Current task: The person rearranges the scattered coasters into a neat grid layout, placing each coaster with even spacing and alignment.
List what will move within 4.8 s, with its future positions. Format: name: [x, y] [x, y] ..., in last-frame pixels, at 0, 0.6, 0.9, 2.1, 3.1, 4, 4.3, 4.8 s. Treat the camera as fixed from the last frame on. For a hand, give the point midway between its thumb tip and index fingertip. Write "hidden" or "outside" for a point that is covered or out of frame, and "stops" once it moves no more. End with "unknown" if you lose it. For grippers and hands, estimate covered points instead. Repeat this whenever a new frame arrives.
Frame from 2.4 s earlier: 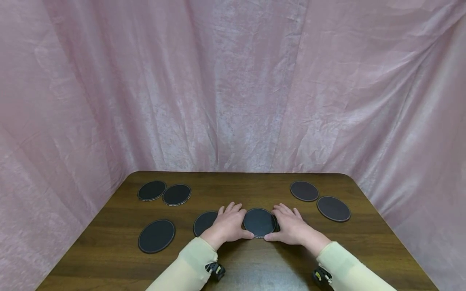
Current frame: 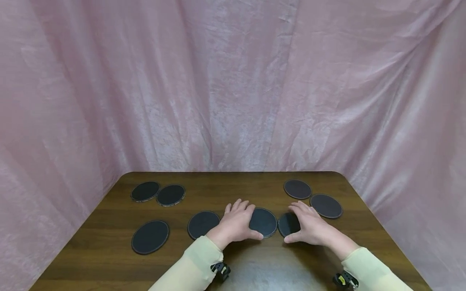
left hand: [257, 221] [279, 227] [284, 228] [284, 224] [283, 221] [276, 198] [278, 193] [280, 190]
right hand: [283, 223] [299, 233] [301, 233] [301, 230] [298, 226] [302, 201] [306, 195] [307, 191]

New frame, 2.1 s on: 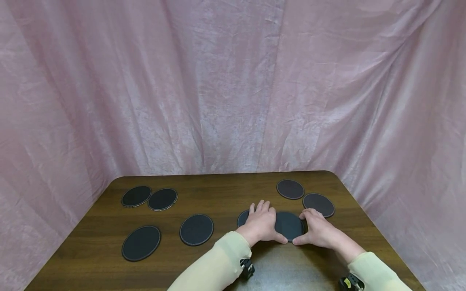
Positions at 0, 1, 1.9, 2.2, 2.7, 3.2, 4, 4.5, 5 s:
left hand: [277, 224] [275, 221] [268, 198] [270, 193] [272, 190] [273, 188] [277, 192] stops
right hand: [293, 230] [291, 226] [294, 201] [298, 195] [299, 191] [298, 190] [294, 194] stops

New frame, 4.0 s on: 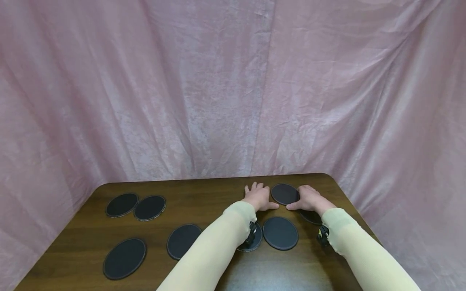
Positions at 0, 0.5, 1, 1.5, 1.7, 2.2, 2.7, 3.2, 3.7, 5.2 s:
dark brown round coaster: [285, 194] [285, 194] [283, 197] [283, 195] [282, 195] [275, 191] [265, 190] [252, 193] [244, 199] [242, 205]
left hand: [271, 196] [273, 198] [272, 199] [271, 198] [271, 197] [265, 193] [254, 191] [241, 195] [234, 201] [230, 204]
right hand: [290, 199] [289, 200] [290, 200] [288, 199] [288, 199] [281, 194] [270, 193] [258, 194] [251, 199] [249, 205]

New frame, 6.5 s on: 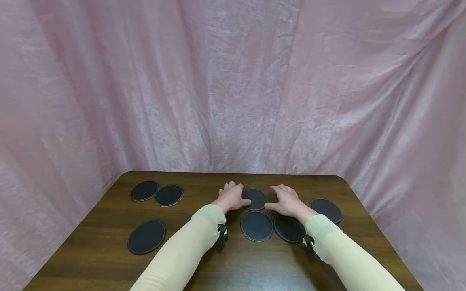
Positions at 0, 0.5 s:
left hand: [245, 194] [257, 189]
right hand: [265, 196] [285, 196]

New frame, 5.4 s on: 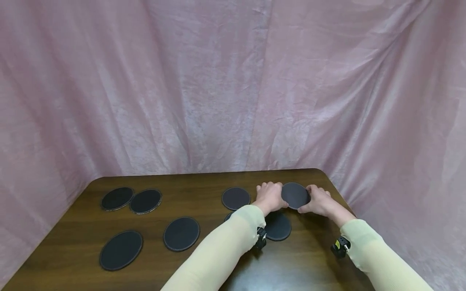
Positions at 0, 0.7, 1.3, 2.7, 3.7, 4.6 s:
dark brown round coaster: [295, 196] [277, 191] [269, 192] [266, 197] stops
left hand: [282, 198] [266, 192] [258, 193] [245, 193] [239, 192] [205, 196]
right hand: [300, 199] [283, 194] [275, 194] [270, 198] [268, 195] [248, 196]

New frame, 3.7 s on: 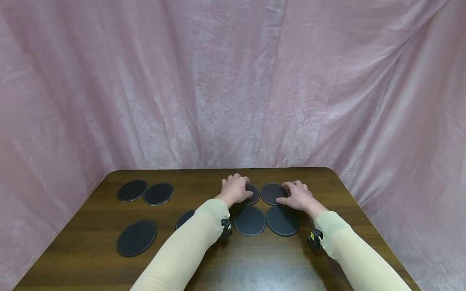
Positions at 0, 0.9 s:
left hand: [249, 188] [215, 191]
right hand: [277, 192] [258, 192]

